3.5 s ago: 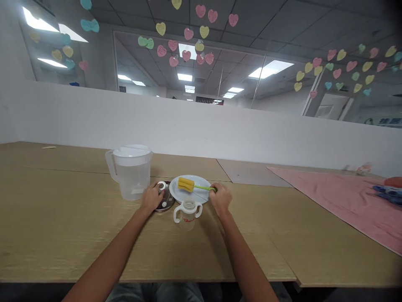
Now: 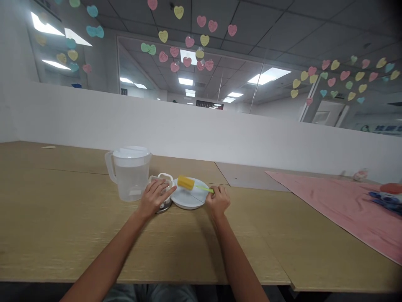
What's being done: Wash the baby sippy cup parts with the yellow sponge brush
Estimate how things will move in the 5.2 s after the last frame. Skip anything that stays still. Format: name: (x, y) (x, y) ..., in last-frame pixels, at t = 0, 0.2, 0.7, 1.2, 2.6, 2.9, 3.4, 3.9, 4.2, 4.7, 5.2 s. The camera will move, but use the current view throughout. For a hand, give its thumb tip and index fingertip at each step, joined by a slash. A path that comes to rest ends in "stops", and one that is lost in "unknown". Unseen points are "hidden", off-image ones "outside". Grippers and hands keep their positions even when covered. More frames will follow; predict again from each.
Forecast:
yellow sponge brush with green handle: (193, 185) (209, 175) (205, 182) stops
clear sippy cup with white handles: (162, 186) (161, 187) (174, 200) (186, 211) (177, 213) stops
clear weighted straw with round connector: hidden hidden hidden hidden hidden hidden hidden hidden (160, 181) (171, 180) (169, 191)
thin wire straw brush: (196, 197) (196, 197) (196, 197) (192, 195) (190, 192) (190, 192) (190, 192) (190, 192) (189, 192) (189, 192) (195, 188)
left hand: (164, 191)/(176, 188) (166, 190)/(170, 181) (179, 204)/(174, 190) (189, 215)/(187, 201) (164, 196)/(165, 197) (168, 198)/(168, 201) (168, 199)/(166, 205) (163, 192)/(166, 191) (156, 186)/(158, 178) (167, 188)/(170, 184) (171, 193)/(172, 192)
right hand: (215, 193)/(211, 189) (219, 191)/(218, 188) (211, 197)/(210, 196) (200, 190)/(198, 197) (196, 193)/(196, 202) (196, 193)/(196, 201) (196, 193)/(196, 201) (196, 193)/(196, 201) (196, 192)/(196, 201) (196, 193)/(196, 201) (200, 190)/(198, 187)

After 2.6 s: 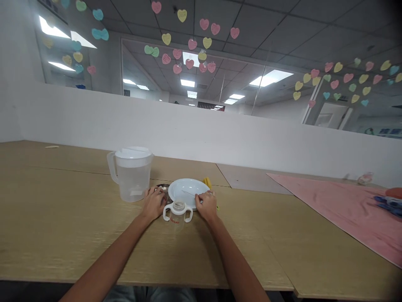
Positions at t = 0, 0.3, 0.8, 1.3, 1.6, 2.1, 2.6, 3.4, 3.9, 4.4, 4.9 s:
clear weighted straw with round connector: hidden hidden hidden hidden (161, 182) (172, 181) (169, 192) (174, 192) stops
thin wire straw brush: (191, 194) (191, 194) (191, 194) (191, 194) (190, 194) (190, 194) (196, 190) (198, 189) (194, 191) (182, 202) (182, 201)
left hand: (165, 197)/(166, 198) (169, 199)/(169, 202) (169, 200)/(167, 206) (164, 193)/(167, 192) (157, 187)/(159, 179) (168, 190)/(171, 185) (171, 195)/(172, 194) stops
right hand: (197, 195)/(197, 204) (197, 194)/(197, 203) (197, 195)/(197, 203) (197, 194)/(197, 203) (197, 194)/(197, 203) (197, 195)/(197, 203) (201, 192)/(198, 189) (216, 185)/(212, 184) (222, 184)/(212, 188) (195, 219)/(188, 217) (195, 214)/(190, 215)

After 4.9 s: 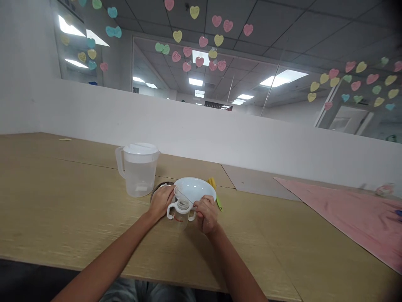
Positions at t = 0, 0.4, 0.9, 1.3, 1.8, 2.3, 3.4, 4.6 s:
clear sippy cup with white handles: (182, 213) (182, 213) (182, 213) (182, 213) (184, 218) (186, 223) (182, 220) (182, 220)
clear weighted straw with round connector: (177, 192) (179, 192) (184, 193) (186, 196) (188, 197) (188, 199) (186, 196) (187, 196)
left hand: (175, 191)/(177, 190) (177, 193)/(180, 190) (181, 193)/(186, 190) (182, 197)/(188, 192) (185, 198)/(191, 196) (185, 199)/(191, 197) (183, 198)/(189, 193) (185, 196)/(190, 194)
right hand: (199, 214)/(194, 214) (196, 210)/(190, 211) (192, 208)/(187, 210) (188, 203)/(185, 206) (185, 211)/(183, 205) (180, 215)/(184, 189) (188, 199)/(189, 199) (191, 199)/(186, 198)

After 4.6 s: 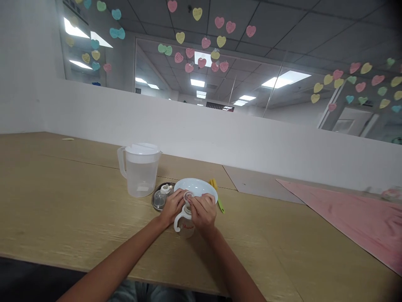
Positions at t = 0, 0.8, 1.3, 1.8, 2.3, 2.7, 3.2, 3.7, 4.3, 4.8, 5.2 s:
clear weighted straw with round connector: (188, 197) (190, 198) (191, 198) (187, 194) (188, 195) (189, 198) (191, 194) (193, 201) (202, 184) (203, 187) (204, 188)
thin wire straw brush: hidden (196, 206) (198, 202) (213, 191) (211, 194) hidden hidden hidden hidden hidden hidden
left hand: (187, 197)/(192, 195) (187, 198)/(193, 198) (187, 198)/(193, 196) (187, 196)/(188, 201) (187, 197)/(187, 204) (188, 199)/(190, 205) (171, 193)/(179, 195) (183, 221)/(188, 210) (182, 213)/(189, 204) stops
right hand: (193, 200)/(188, 199) (201, 210)/(197, 207) (206, 207)/(204, 205) (236, 197)/(234, 195) (219, 190)/(221, 187) (191, 199)/(187, 196) (203, 193)/(198, 189) (199, 201)/(194, 205) (199, 192)/(199, 182) (210, 198)/(205, 188) (209, 198)/(204, 190)

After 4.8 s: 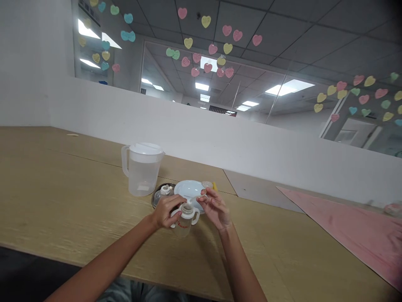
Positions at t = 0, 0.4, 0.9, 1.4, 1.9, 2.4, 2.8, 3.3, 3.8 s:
clear weighted straw with round connector: (204, 190) (205, 191) (195, 194) (198, 205) (189, 207) stops
left hand: (183, 213)/(189, 205) (182, 213)/(188, 204) (182, 213)/(187, 203) (182, 213)/(187, 204) (183, 214)/(187, 205) (178, 202)/(182, 196) (168, 194)/(170, 191) (167, 197)/(168, 189) (172, 194)/(169, 193)
right hand: (211, 201)/(206, 191) (210, 201)/(205, 193) (201, 199)/(196, 197) (205, 190)/(208, 209) (197, 197)/(196, 201) (192, 202)/(194, 199) (191, 202)/(189, 201) (193, 200)/(190, 203) (193, 199)/(190, 203)

